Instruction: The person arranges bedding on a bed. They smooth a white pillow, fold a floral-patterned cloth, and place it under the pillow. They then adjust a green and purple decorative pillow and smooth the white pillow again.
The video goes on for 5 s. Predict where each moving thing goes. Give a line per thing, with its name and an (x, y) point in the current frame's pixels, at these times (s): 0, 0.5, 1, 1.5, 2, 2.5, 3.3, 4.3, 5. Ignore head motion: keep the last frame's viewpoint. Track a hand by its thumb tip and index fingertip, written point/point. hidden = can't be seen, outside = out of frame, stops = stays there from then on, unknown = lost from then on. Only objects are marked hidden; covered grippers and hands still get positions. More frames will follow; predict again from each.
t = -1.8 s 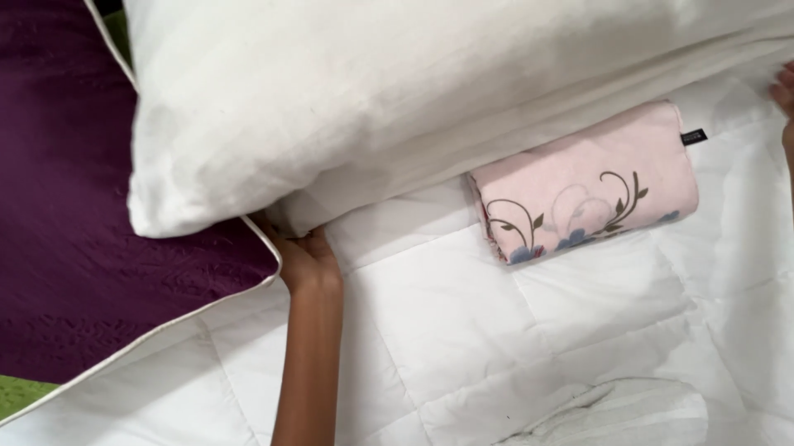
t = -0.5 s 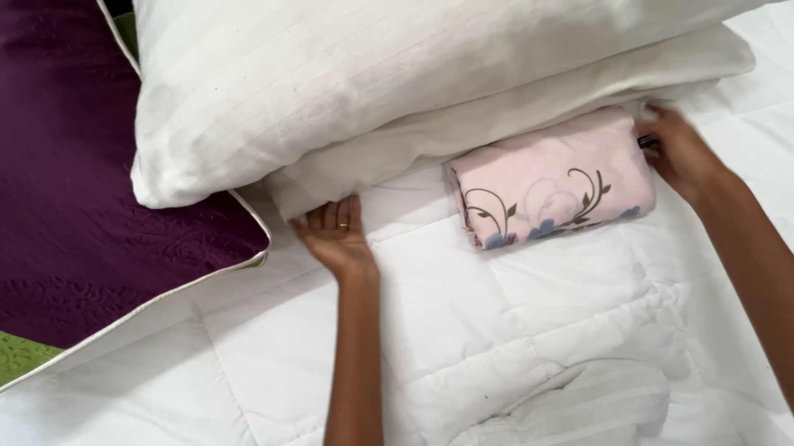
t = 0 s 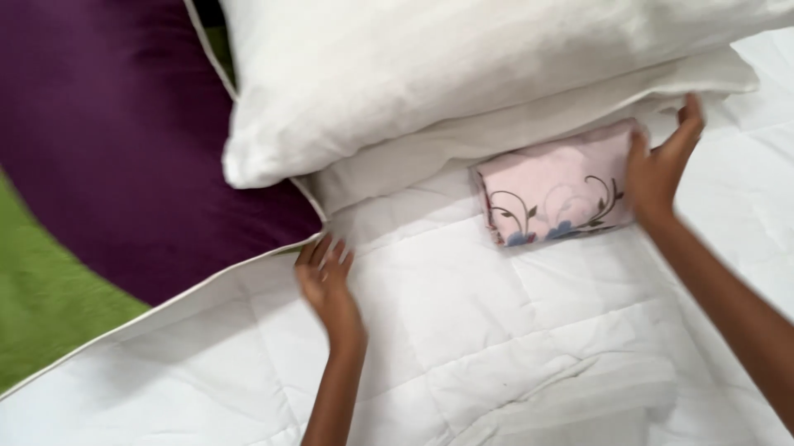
white striped pillow: (471, 62) (471, 62) (471, 62) (471, 62) (471, 62) (471, 62) (471, 62) (482, 35) (354, 232)
green and purple cushion: (112, 186) (111, 165) (75, 166) (93, 171) (125, 173) (127, 184) (46, 174) stops
green and purple cushion: hidden (247, 287) (247, 287) (113, 318) (154, 310) (103, 339) (84, 256) stops
left hand: (326, 252)/(310, 241) (129, 328)/(36, 284) (18, 308)/outside (157, 323)/(43, 336) (120, 320)/(139, 303) (229, 254)/(242, 236) (350, 214)/(364, 101) (360, 133)/(429, 39) (290, 280)/(325, 252)
right hand: (631, 138)/(676, 104) (346, 286)/(317, 268) (224, 232)/(156, 215) (282, 269)/(268, 238) (305, 275)/(328, 232) (309, 271)/(320, 248) (419, 168)/(445, 141) unknown

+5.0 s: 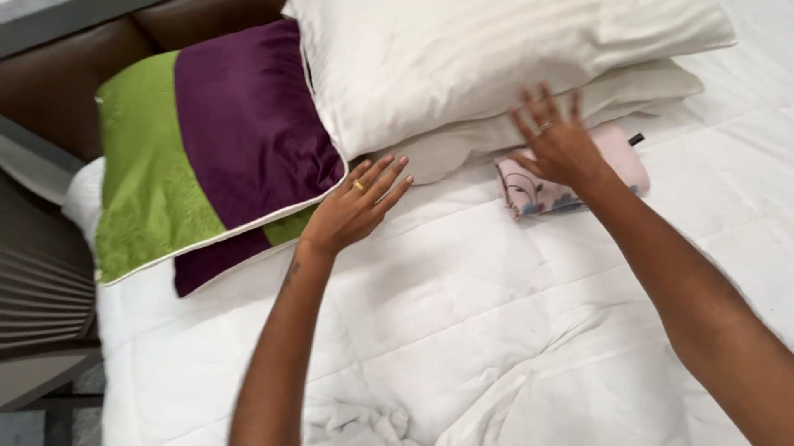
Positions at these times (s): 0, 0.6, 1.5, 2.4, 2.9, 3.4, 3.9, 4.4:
green and purple cushion: (208, 149) (233, 124) (423, 319) (435, 318) (433, 313) (433, 315) (428, 330) (437, 322)
left hand: (378, 204)/(406, 175) (151, 192)/(104, 214) (429, 355)/(399, 314) (359, 300)/(321, 288) (335, 320)/(324, 328) (335, 327)/(335, 334) (445, 351)/(424, 317) (417, 264)/(398, 239)
right hand: (508, 160)/(509, 105) (307, 132)/(337, 123) (503, 337)/(502, 297) (473, 258)/(499, 235) (500, 260)/(516, 275) (503, 262)/(511, 282) (447, 344)/(449, 304) (428, 272)/(428, 240)

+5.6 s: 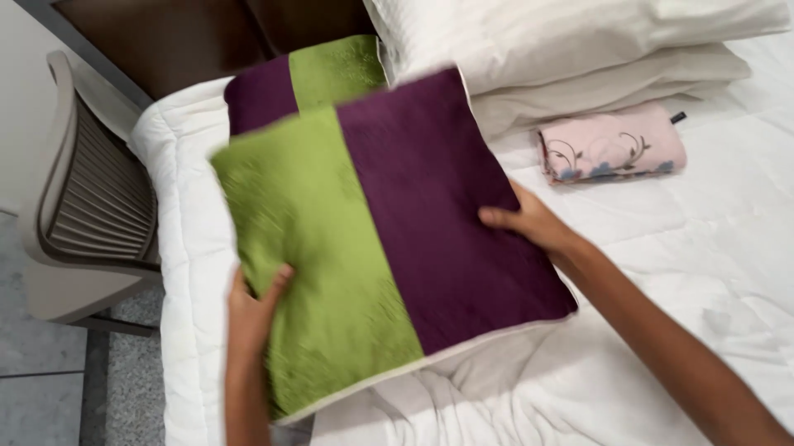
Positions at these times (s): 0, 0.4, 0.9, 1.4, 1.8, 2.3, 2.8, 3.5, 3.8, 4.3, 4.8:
white striped pillow: (571, 35) (571, 35) (571, 35) (571, 35) (571, 35) (571, 35) (571, 35) (478, 46) (475, 58) (457, 59) (490, 48)
green and purple cushion: (378, 235) (279, 89) (276, 102) (295, 115) (294, 119) (270, 125) (251, 126) stops
green and purple cushion: (300, 81) (300, 81) (300, 81) (300, 81) (285, 187) (277, 198) (368, 163) (294, 183) stops
folded pink floral cloth: (610, 145) (610, 145) (610, 145) (610, 145) (610, 145) (610, 145) (610, 145) (589, 131) (607, 134) outside (762, 160)
left hand: (288, 267)/(265, 253) (288, 128)/(237, 82) (314, 193)/(322, 163) (299, 202)/(263, 184) (294, 184)/(303, 183) (276, 194)/(279, 195) (291, 201)/(301, 185) (449, 69)/(443, 92) (485, 44)/(469, 63) (481, 48)/(459, 67) (458, 34)/(443, 58)
right hand: (482, 216)/(478, 179) (345, 95)/(359, 51) (360, 160)/(330, 164) (360, 163)/(337, 165) (362, 159)/(337, 160) (340, 176)/(321, 169) (386, 197)/(370, 183) (545, 174)/(548, 130) (588, 155)/(569, 135) (735, 131)/(771, 84) (681, 102)/(713, 82)

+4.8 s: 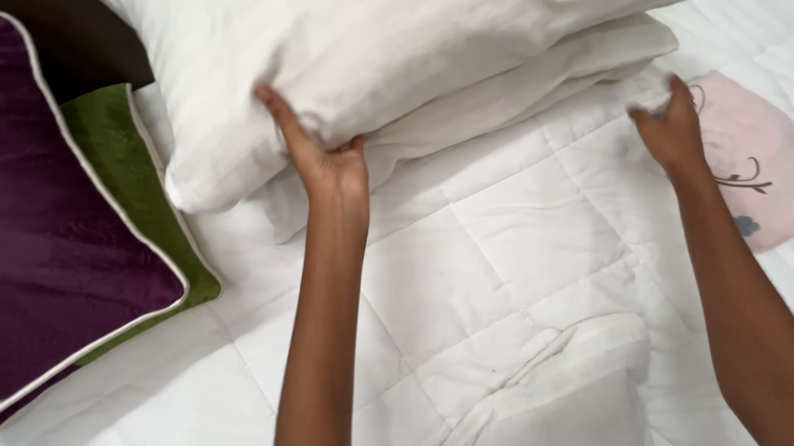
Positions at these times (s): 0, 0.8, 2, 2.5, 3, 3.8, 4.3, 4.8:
white striped pillow: (360, 72) (430, 348) outside (419, 443) outside (426, 420) (420, 381) (409, 380)
left hand: (272, 89)/(286, 104) outside outside outside outside (386, 424)/(343, 376) (171, 398)/(165, 404) (76, 386)/(94, 397)
right hand: (631, 111)/(669, 76) (682, 354)/(672, 325) outside outside outside (410, 427)/(396, 377) (547, 195)/(558, 180) (571, 132)/(572, 134)

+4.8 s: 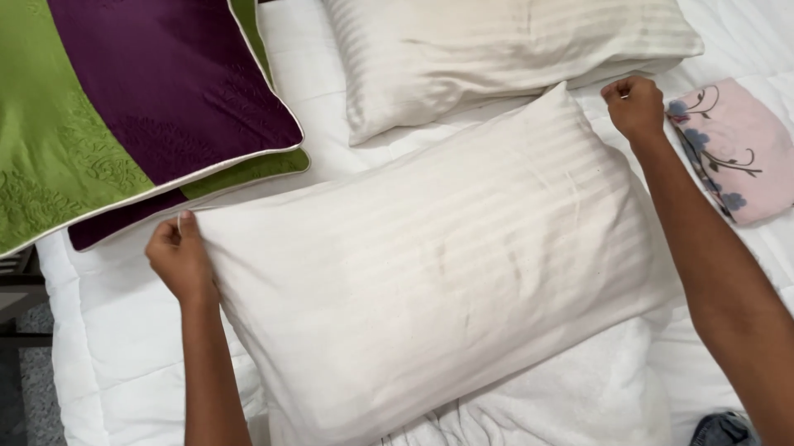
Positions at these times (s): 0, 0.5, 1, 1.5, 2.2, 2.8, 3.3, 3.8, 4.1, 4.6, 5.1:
white striped pillow: (440, 266) (438, 261) (442, 253) (449, 261) (437, 283) (443, 268) (466, 270) (430, 257) (425, 229) (436, 236) (427, 243)
left hand: (189, 213)/(197, 228) (204, 207)/(218, 212) (198, 250)/(212, 252) (259, 360)/(263, 368) (253, 443)/(224, 437) outside outside/(268, 434) (170, 250)/(156, 257) (303, 324)/(246, 308) (262, 337)/(252, 340) (192, 379)/(200, 372)
right hand: (602, 92)/(603, 94) (577, 87)/(579, 86) (556, 84)/(565, 86) (620, 180)/(625, 179) (647, 264)/(662, 251) (647, 299)/(659, 287) (707, 226)/(697, 224) (678, 80)/(675, 79) (557, 201)/(568, 170) (450, 317)/(440, 289) (442, 328)/(429, 297)

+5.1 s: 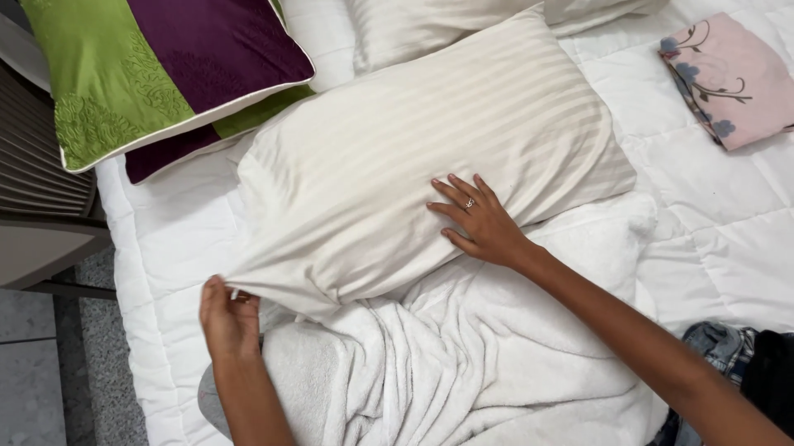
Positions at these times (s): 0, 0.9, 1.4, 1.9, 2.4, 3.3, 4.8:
white striped pillow: (428, 161) (428, 162) (439, 160) (435, 146) (436, 160) (433, 163) (431, 174)
left hand: (234, 278)/(241, 274) (264, 326)/(237, 328) (323, 325)/(267, 312) (277, 292)/(263, 273) (239, 294)/(222, 284) (324, 318)/(303, 298) (288, 206)/(278, 223)
right hand: (443, 233)/(430, 205) (476, 215)/(470, 200) (466, 263)/(472, 247) (474, 193)/(462, 189) (477, 247)/(477, 208) (619, 199)/(636, 174) (570, 136)/(597, 112)

